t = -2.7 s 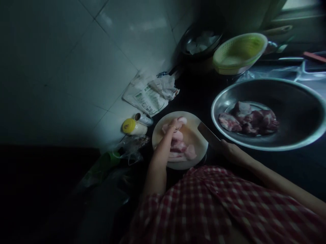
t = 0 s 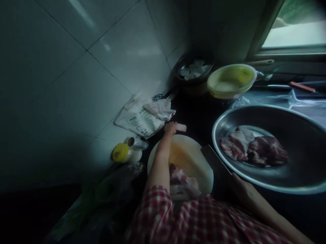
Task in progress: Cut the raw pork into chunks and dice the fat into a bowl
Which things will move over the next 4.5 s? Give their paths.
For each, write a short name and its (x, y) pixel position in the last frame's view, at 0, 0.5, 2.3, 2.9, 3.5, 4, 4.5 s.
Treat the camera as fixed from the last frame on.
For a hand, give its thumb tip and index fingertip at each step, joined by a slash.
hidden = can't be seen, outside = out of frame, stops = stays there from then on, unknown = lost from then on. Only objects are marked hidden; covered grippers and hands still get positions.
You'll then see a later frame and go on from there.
steel cleaver: (216, 165) (210, 162) (194, 174) (190, 173) (193, 165) (212, 164) (209, 164)
raw pork belly slab: (183, 184) (183, 184) (175, 169) (179, 171) hidden hidden (184, 165)
pale strip of pork fat: (178, 127) (174, 143) (172, 141) stops
left hand: (175, 129)/(177, 123) (170, 145)/(171, 137) (177, 188)/(169, 170) (179, 182)/(177, 183) unknown
right hand: (229, 180)/(229, 179) (224, 180)/(226, 180) (211, 191)/(211, 186) (204, 189)/(207, 185) (208, 179)/(211, 177) (230, 185)/(232, 183) (227, 187)/(230, 184)

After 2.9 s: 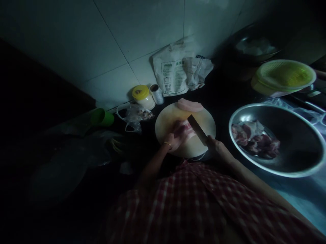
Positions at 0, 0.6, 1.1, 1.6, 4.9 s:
steel cleaver: (198, 131) (204, 126) (219, 133) (220, 130) (167, 132)
raw pork belly slab: (183, 130) hidden hidden (192, 127) (186, 129)
right hand: (206, 143)/(207, 144) (214, 138)/(214, 140) (227, 149)/(227, 150) (227, 147)/(227, 148) (178, 143)/(177, 139)

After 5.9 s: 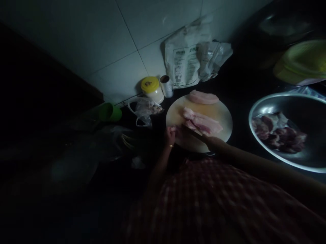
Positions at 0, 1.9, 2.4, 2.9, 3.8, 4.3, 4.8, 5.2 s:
steel cleaver: (194, 132) (244, 129) (214, 128) (204, 129) (202, 132) (249, 130) (301, 140) (224, 130)
raw pork belly slab: (203, 123) (204, 125) (202, 127) (197, 127) (188, 125) (185, 129) (190, 128) (194, 127)
skin-on pork chunk: hidden hidden hidden hidden (206, 126) (238, 125) (274, 124) (310, 123)
left hand: (172, 132)/(173, 129) (188, 126)/(186, 123) (200, 132)/(194, 122) (200, 134)/(192, 130) (190, 130)/(184, 122) unknown
right hand: (204, 143)/(204, 136) (256, 148)/(253, 147) (226, 143)/(224, 140) (213, 144)/(212, 138) (213, 145)/(212, 138) (257, 150)/(256, 149) (303, 162)/(303, 164) (238, 146)/(236, 144)

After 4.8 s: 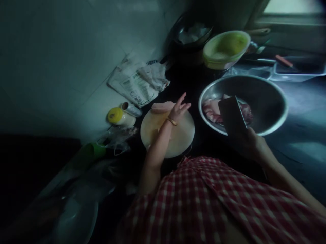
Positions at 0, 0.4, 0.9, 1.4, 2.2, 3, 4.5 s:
steel cleaver: (233, 119) (183, 131) (193, 126) (190, 127) (166, 124) (168, 136) (171, 127)
raw pork belly slab: (158, 140) (163, 137) hidden hidden (169, 134) (165, 140) (162, 133)
skin-on pork chunk: (223, 108) (247, 96) stops
left hand: (187, 103)/(184, 94) (167, 146)/(160, 140) unknown
right hand: (239, 137)/(243, 137) (196, 141)/(197, 139) (203, 136)/(206, 136) (199, 138)/(201, 137) (173, 132)/(177, 128) (182, 144)/(181, 138) (180, 134)/(181, 130)

